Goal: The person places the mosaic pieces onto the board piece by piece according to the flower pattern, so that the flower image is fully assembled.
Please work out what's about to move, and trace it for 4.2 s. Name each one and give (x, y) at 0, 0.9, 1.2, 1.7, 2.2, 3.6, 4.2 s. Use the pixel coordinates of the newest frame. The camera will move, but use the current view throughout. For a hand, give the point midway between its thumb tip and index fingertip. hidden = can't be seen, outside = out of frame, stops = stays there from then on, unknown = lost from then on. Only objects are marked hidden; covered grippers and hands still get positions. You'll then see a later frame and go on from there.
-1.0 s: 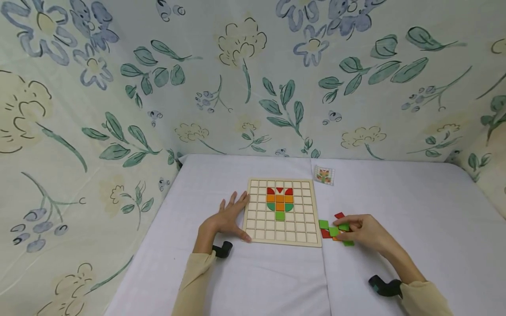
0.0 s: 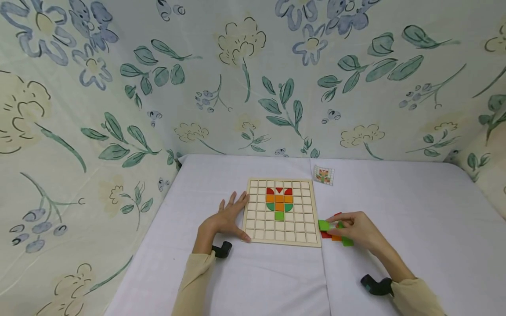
green square tile: (316, 228) (285, 224) (283, 224) stops
right hand: (332, 228) (291, 226) (290, 226) (288, 226) (297, 221) (345, 213) (337, 210)

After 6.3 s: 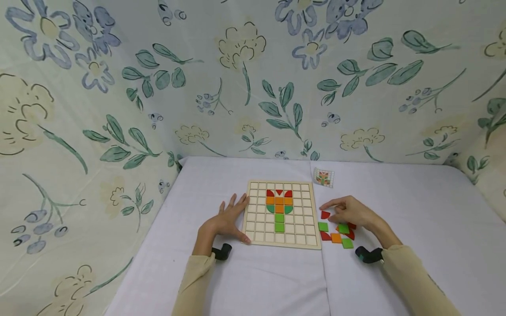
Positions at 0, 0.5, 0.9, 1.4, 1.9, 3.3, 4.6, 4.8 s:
red quarter-circle tile: (325, 215) (327, 214) (326, 214) (324, 216) (325, 216) (291, 219) stops
right hand: (330, 215) (334, 216) (333, 217) (329, 216) (331, 216) (296, 220) (295, 220) (299, 218)

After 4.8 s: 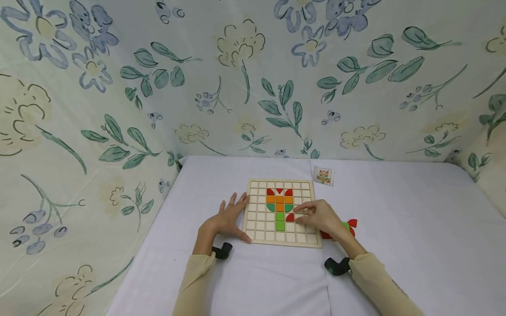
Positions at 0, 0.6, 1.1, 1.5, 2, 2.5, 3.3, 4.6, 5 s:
green square tile: (345, 226) (345, 226) (344, 228) (341, 225) (332, 217) (308, 216) (299, 217) stops
right hand: (299, 217) (340, 217) (350, 230) (348, 227) (340, 219) (314, 218) (306, 219) (339, 214) (355, 219)

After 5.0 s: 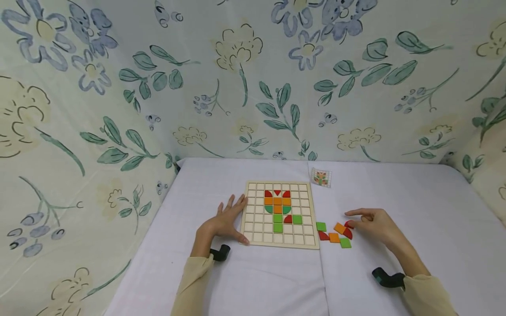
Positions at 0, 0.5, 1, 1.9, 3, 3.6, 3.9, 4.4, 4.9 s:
red quarter-circle tile: (349, 224) (350, 222) (348, 219) (340, 219) (335, 223) (336, 223) (327, 222) (300, 227) (299, 228)
right hand: (352, 220) (357, 224) (354, 222) (352, 226) (340, 225) (339, 225) (331, 224) (304, 229) (305, 229)

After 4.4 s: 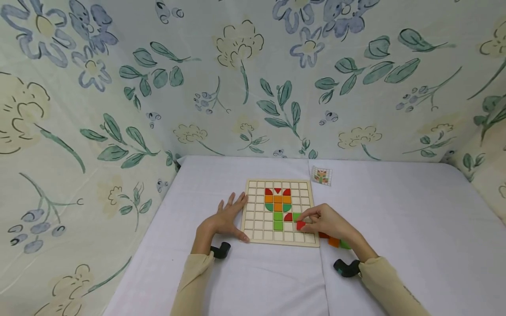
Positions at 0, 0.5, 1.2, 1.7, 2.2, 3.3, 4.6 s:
orange square tile: (337, 229) (337, 229) (337, 229) (337, 229) (336, 232) (334, 224) (310, 220)
right hand: (304, 227) (305, 227) (302, 228) (321, 221) (338, 231) (340, 227) (315, 222)

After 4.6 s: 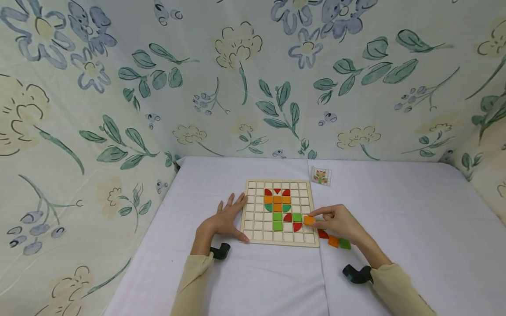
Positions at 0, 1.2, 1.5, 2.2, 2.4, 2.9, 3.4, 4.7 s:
orange square tile: (309, 220) (289, 226) stops
green square tile: (320, 225) (320, 225) (320, 225) (320, 225) (320, 225) (321, 225) (322, 222) (301, 220)
right hand: (315, 222) (294, 228) (294, 228) (312, 219) (325, 220) (330, 225) (329, 225) (308, 222)

